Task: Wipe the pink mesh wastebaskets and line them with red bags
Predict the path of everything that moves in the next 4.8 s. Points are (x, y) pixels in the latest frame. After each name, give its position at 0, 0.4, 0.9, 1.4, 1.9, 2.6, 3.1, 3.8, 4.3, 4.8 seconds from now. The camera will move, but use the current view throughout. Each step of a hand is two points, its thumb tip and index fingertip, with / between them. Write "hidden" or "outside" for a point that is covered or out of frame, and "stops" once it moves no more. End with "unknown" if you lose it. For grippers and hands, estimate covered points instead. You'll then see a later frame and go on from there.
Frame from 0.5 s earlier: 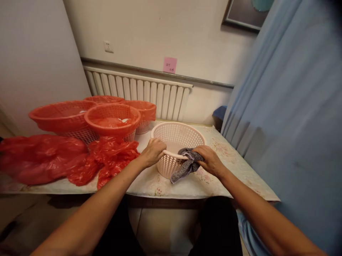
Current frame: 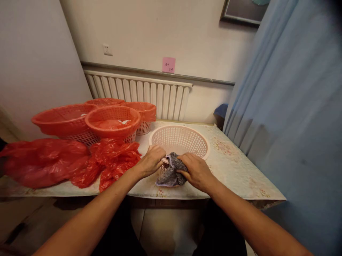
pink mesh wastebasket: (179, 150) (178, 152) (182, 152) (181, 154) (182, 152) (187, 162) (183, 158) (183, 160) (184, 159) (185, 160)
gray cleaning cloth: (173, 171) (193, 165) (175, 171) (201, 163) (186, 172) (214, 153) (188, 161) (196, 151) (199, 160) (186, 155)
left hand: (165, 158)/(163, 161) (165, 155)/(162, 159) (171, 162)/(171, 166) (170, 158)/(168, 161) (175, 165)/(175, 168) (168, 162)/(169, 166) (176, 173)/(179, 169) (172, 174)/(174, 175) (172, 179)/(174, 176) (171, 178)/(173, 176)
right hand: (177, 170)/(177, 161) (201, 162)/(198, 156) (184, 172)/(178, 161) (213, 162)/(204, 153) (197, 170)/(189, 162) (224, 148)/(227, 145) (191, 159)/(191, 152) (202, 156)/(198, 149) (198, 171)/(195, 162) (194, 159)/(187, 150)

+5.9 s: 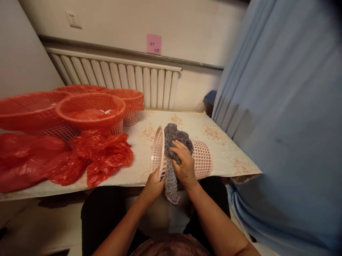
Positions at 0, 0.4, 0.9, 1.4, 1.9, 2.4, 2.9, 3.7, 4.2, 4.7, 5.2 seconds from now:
pink mesh wastebasket: (181, 156) (179, 153) (177, 150) (178, 149) (177, 148) (178, 153) (178, 150) (178, 149) (172, 146) (169, 142) (166, 141)
gray cleaning cloth: (174, 151) (182, 145) (193, 149) (173, 149) (203, 154) (173, 150) (204, 152) (177, 145) (195, 146) (192, 142) (170, 135)
left hand: (169, 173)/(170, 166) (165, 176)/(167, 172) (165, 171)/(168, 167) (169, 173)/(171, 168) (168, 176)/(171, 173) (171, 178)/(175, 178) (166, 170)/(167, 166) (165, 165)/(167, 158) (164, 171)/(163, 171) (160, 165)/(160, 167) (158, 162)/(156, 165)
right hand: (176, 159)/(169, 149) (189, 150)/(184, 142) (195, 153)/(192, 144) (175, 157)/(168, 147) (209, 152)/(208, 145) (172, 159)/(164, 147) (208, 151)/(206, 143) (181, 151)/(175, 142) (197, 147)/(196, 141) (192, 138)/(193, 133) (172, 128)/(171, 122)

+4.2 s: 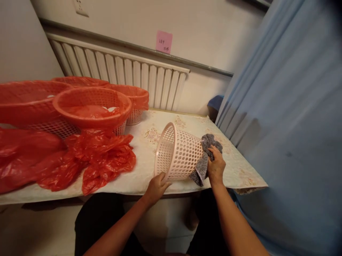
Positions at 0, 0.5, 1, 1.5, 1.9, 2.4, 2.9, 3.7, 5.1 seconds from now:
pink mesh wastebasket: (180, 153) (176, 147) (173, 146) (176, 148) (175, 148) (174, 148) (175, 146) (173, 146) (171, 145)
gray cleaning cloth: (206, 155) (202, 149) (181, 141) (178, 142) (205, 158) (170, 140) (182, 145) (172, 142) (170, 141)
left hand: (171, 181)/(169, 180) (165, 172)/(165, 174) (164, 169)/(161, 172) (162, 167)/(160, 171) (163, 170)/(161, 173) (160, 166)/(159, 171) (160, 167)/(159, 169) (160, 165)/(158, 169) (158, 164)/(156, 169)
right hand: (209, 155)/(208, 149) (202, 145)/(204, 140) (184, 134)/(182, 126) (181, 144)/(178, 136) (207, 156)/(210, 149) (171, 145)/(167, 134) (186, 149)/(182, 139) (174, 150)/(170, 139) (174, 148)/(169, 136)

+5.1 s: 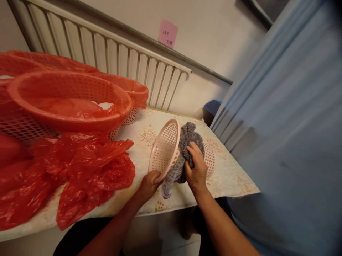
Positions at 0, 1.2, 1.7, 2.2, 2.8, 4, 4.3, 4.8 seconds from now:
gray cleaning cloth: (185, 153) (185, 154) (206, 164) (180, 154) (207, 165) (204, 162) (178, 153) (195, 156)
right hand: (189, 161)/(186, 147) (191, 157)/(187, 144) (212, 163)/(212, 153) (183, 164)/(178, 148) (214, 165)/(215, 154) (207, 162)/(207, 149) (180, 156)/(176, 141) (201, 157)/(200, 145)

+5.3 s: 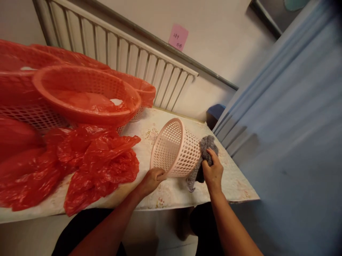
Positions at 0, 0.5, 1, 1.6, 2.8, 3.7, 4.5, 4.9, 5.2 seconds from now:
pink mesh wastebasket: (177, 149) (179, 152) (179, 152) (179, 150) (181, 152) (177, 150) (183, 154) (185, 158) (191, 162)
gray cleaning cloth: (205, 159) (188, 152) (211, 168) (188, 150) (185, 152) (204, 156) (198, 157) (215, 167) (217, 163)
left hand: (167, 174)/(164, 179) (166, 176)/(164, 180) (168, 179)/(164, 182) (162, 172)/(164, 174) (166, 176)/(165, 176) (167, 176)/(164, 180) (167, 179)/(166, 175) (176, 187)/(174, 182) (185, 186)/(182, 187)
right hand: (207, 161)/(207, 148) (192, 162)/(189, 147) (213, 172)/(216, 160) (190, 158)/(188, 143) (182, 160)/(185, 141) (202, 165)/(203, 151) (197, 172)/(196, 157) (215, 176)/(217, 163) (215, 172)/(216, 158)

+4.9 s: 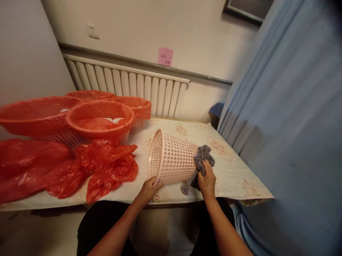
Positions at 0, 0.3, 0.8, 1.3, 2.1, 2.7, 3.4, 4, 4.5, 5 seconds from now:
pink mesh wastebasket: (172, 158) (175, 161) (177, 159) (173, 160) (177, 158) (178, 156) (174, 164) (182, 160) (184, 166) (185, 168)
gray cleaning cloth: (201, 164) (197, 160) (178, 158) (195, 159) (176, 156) (177, 166) (194, 168) (189, 164) (186, 166) (187, 169)
left hand: (163, 182)/(164, 179) (167, 181)/(168, 182) (165, 178)/(166, 178) (170, 180)/(172, 179) (165, 177)/(169, 174) (166, 173)/(169, 177) (175, 186)/(174, 172) (181, 185)/(184, 173) (172, 203)/(174, 204) (184, 194)/(189, 180)
right hand: (201, 172)/(202, 160) (196, 168)/(196, 155) (181, 171)/(175, 158) (198, 157)/(197, 147) (170, 176)/(166, 163) (170, 188)/(169, 175) (200, 171)/(199, 160) (189, 173)/(186, 161) (177, 160)/(171, 150) (180, 173)/(174, 162)

